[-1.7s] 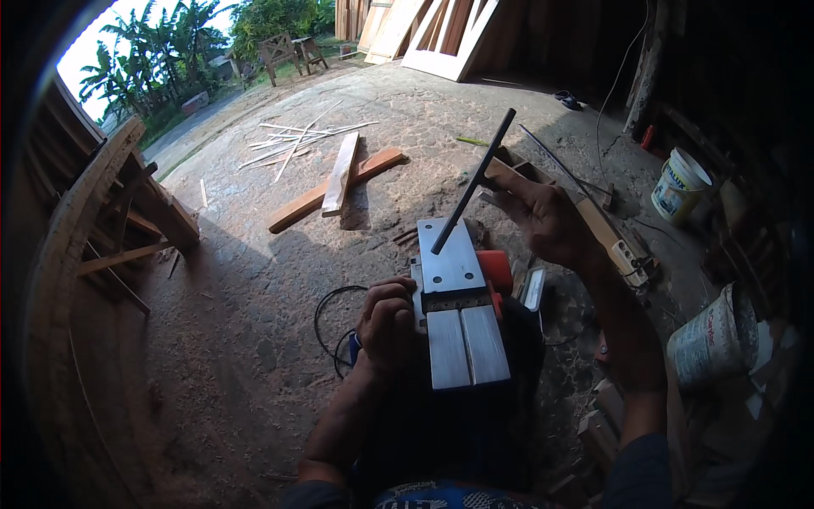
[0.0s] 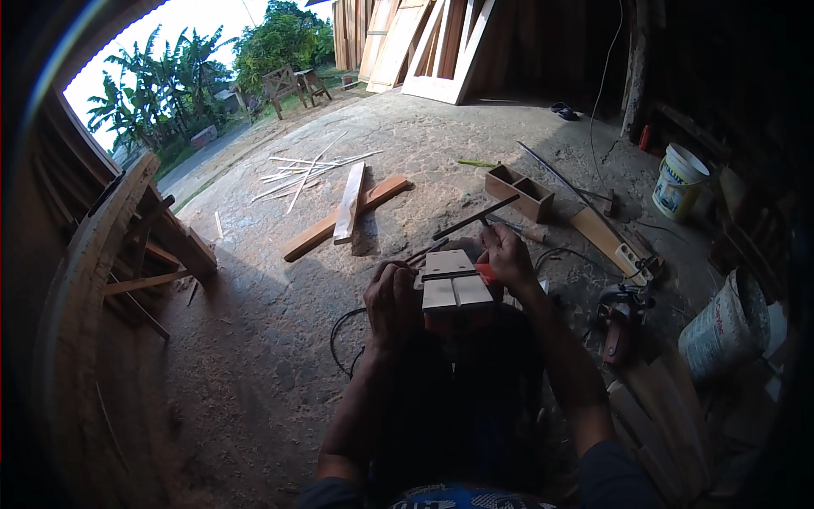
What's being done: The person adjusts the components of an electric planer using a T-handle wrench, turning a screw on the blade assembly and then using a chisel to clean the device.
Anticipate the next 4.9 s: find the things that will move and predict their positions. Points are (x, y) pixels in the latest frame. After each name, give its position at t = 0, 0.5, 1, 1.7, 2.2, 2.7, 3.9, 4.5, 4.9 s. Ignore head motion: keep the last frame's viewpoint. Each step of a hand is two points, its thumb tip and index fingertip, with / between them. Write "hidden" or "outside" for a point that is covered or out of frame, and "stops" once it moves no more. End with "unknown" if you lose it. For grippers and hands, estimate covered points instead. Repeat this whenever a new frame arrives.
orange and silver electric planer: (454, 288) (455, 285) (455, 285) (452, 286) (448, 284) (444, 286) (450, 309) stops
metal T-handle wrench: (481, 218) (479, 218) (481, 216) (480, 218) (476, 216) (476, 218) (516, 170) (491, 185) (470, 197)
left hand: (412, 277)/(411, 280) (419, 279)/(411, 277) (419, 281)/(413, 277) (415, 280)/(411, 277) (413, 280)/(408, 277) (410, 281)/(404, 279) (409, 316)/(409, 319) stops
right hand: (484, 229)/(484, 241) (483, 230)/(484, 240) (484, 230)/(484, 241) (484, 230)/(483, 239) (482, 229)/(481, 237) (481, 229)/(479, 241) outside/(503, 24) (485, 34)/(466, 54) (438, 37)/(432, 52)

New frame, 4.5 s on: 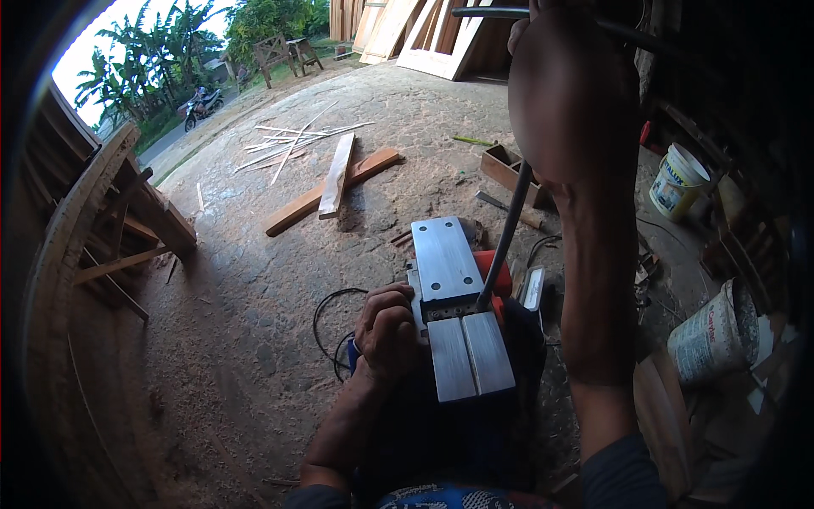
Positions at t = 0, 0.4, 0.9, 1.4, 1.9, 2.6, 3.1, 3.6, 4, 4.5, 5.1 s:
metal T-handle wrench: (525, 172) (496, 183) (499, 187) (502, 162) (504, 161) (521, 155) (495, 159) (482, 163) (481, 160) (478, 158) (442, 169)
right hand: outside/(510, 11) outside/(463, 3) outside outside/(501, 15) outside/(488, 6) outside outside/(485, 14) outside outside/(471, 11) outside outside/(406, 8)

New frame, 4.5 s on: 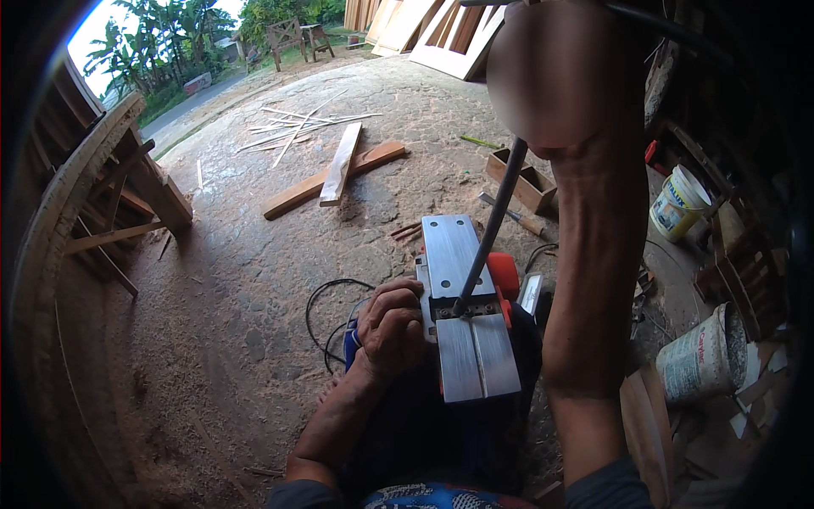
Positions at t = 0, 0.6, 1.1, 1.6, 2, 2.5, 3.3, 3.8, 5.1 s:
orange and silver electric planer: (466, 305) (467, 307) (465, 307) (468, 306) (465, 307) (463, 307) (463, 308) (464, 308) (461, 277)
metal T-handle wrench: (516, 158) (480, 164) (478, 162) (487, 155) (480, 153) (509, 124) (485, 218) (485, 218) (505, 219)
left hand: (419, 311)/(416, 315) (421, 314)/(417, 313) (423, 317)/(414, 317) (424, 317)/(414, 317) (417, 312)/(414, 319) (419, 315)/(415, 316) (418, 316)/(413, 317) (416, 313)/(413, 317) (408, 252)/(413, 260)
right hand: outside outside outside/(505, 2) outside/(519, 8) outside/(454, 10) (534, 130)/(509, 127) (497, 229)/(483, 215) (498, 228)/(483, 216) (502, 226)/(502, 245)

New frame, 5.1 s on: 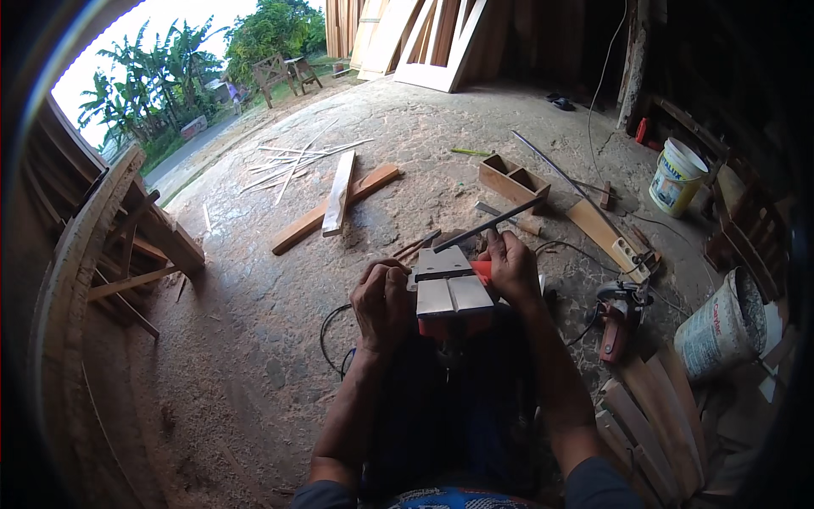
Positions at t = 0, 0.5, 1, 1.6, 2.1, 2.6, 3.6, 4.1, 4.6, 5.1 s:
orange and silver electric planer: (452, 288) (451, 284) (451, 284) (449, 284) (448, 285) (449, 286) (441, 285) (440, 285) (445, 297) (450, 309)
metal T-handle wrench: (490, 225) (491, 226) (491, 225) (491, 228) (491, 228) (490, 228) (488, 226) (488, 226) (557, 146) (511, 136)
left hand: (395, 270)/(402, 277) (399, 270)/(405, 278) (398, 267)/(405, 278) (401, 273)/(403, 279) (404, 279)/(402, 283) (402, 280)/(402, 283) (396, 273)/(399, 282) (387, 270)/(398, 282) (393, 296)/(397, 306) (402, 316)/(403, 318)
right hand: (487, 233)/(491, 251) (489, 232)/(492, 252) (489, 233)/(491, 252) (489, 234)/(491, 253) (490, 233)/(491, 253) (489, 233)/(491, 251) (486, 233)/(487, 249) (486, 234)/(488, 249) (545, 147)/(532, 120) outside

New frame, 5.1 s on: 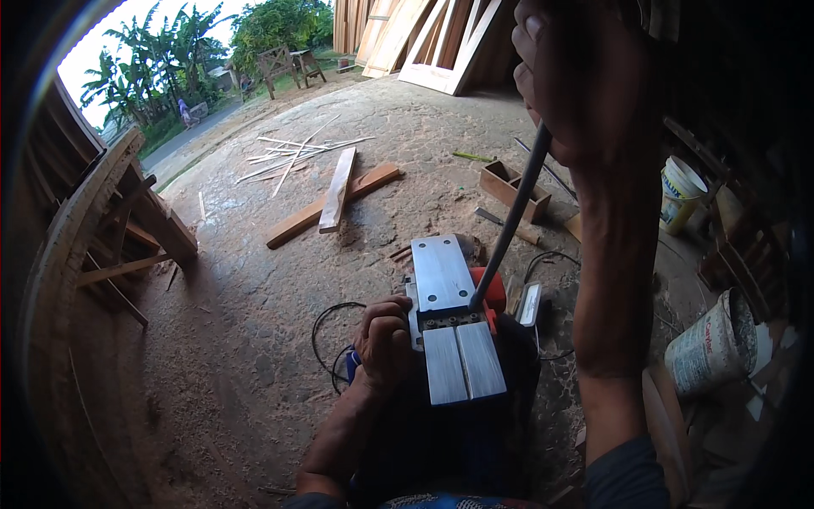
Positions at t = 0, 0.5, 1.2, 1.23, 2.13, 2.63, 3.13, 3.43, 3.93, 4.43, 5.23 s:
orange and silver electric planer: (452, 317) (453, 320) (449, 320) (451, 321) (454, 320) (455, 320) (451, 319) (452, 319) (454, 319) (455, 320) (453, 300)
metal T-handle wrench: (539, 150) (501, 163) (467, 180) (470, 178) (446, 159) (436, 181) (451, 177) (510, 172) (506, 160) (498, 181) (548, 167)
left hand: (402, 322)/(403, 324) (405, 329)/(405, 328) (402, 325)/(404, 329) (401, 325)/(404, 329) (405, 325)/(406, 328) (407, 326)/(407, 329) (406, 323)/(404, 326) (402, 324)/(405, 326) (403, 323)/(405, 327) (404, 323)/(406, 328) (396, 281)/(403, 291)
right hand: outside (524, 10)/(463, 21) (452, 7)/(432, 36) (454, 4)/(432, 35) (442, 14)/(402, 35) (420, 21)/(390, 39) (439, 4)/(414, 21) (505, 7)/(483, 22) (509, 27)/(489, 41) (480, 15)/(471, 29) (517, 148)/(514, 159)

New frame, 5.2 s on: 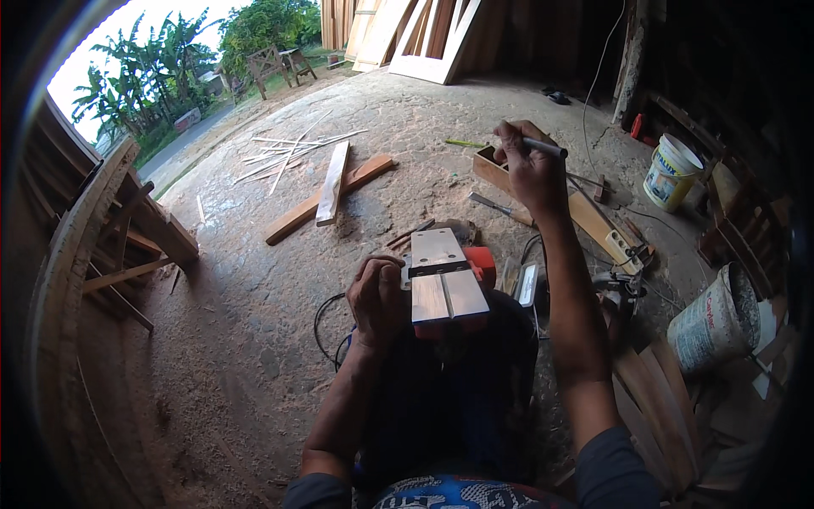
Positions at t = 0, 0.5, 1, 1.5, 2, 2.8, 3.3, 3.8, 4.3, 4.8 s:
orange and silver electric planer: (445, 279) (446, 276) (445, 272) (442, 271) (443, 270) (433, 277) (394, 274) (400, 286) (408, 295) (408, 293)
metal T-handle wrench: (532, 144) (499, 228) (498, 229) (499, 230) (498, 230) (520, 252) (517, 247) (479, 285) (459, 301) (457, 301)
left hand: (388, 263)/(396, 273) (391, 261)/(398, 268) (398, 261)/(398, 265) (395, 260)/(396, 266) (389, 250)/(405, 247) (411, 253)/(432, 253) (369, 262)/(375, 249) (383, 283)/(386, 261) (396, 298)/(401, 266) (397, 297)/(400, 264)
right hand: (499, 127)/(498, 138) (481, 218)/(479, 224) (481, 215)/(478, 226) (481, 217)/(478, 225) (482, 219)/(481, 229) (501, 226)/(501, 232) (537, 228)/(549, 233) (507, 296)/(499, 283) (494, 312)/(479, 303) (489, 310)/(474, 302)

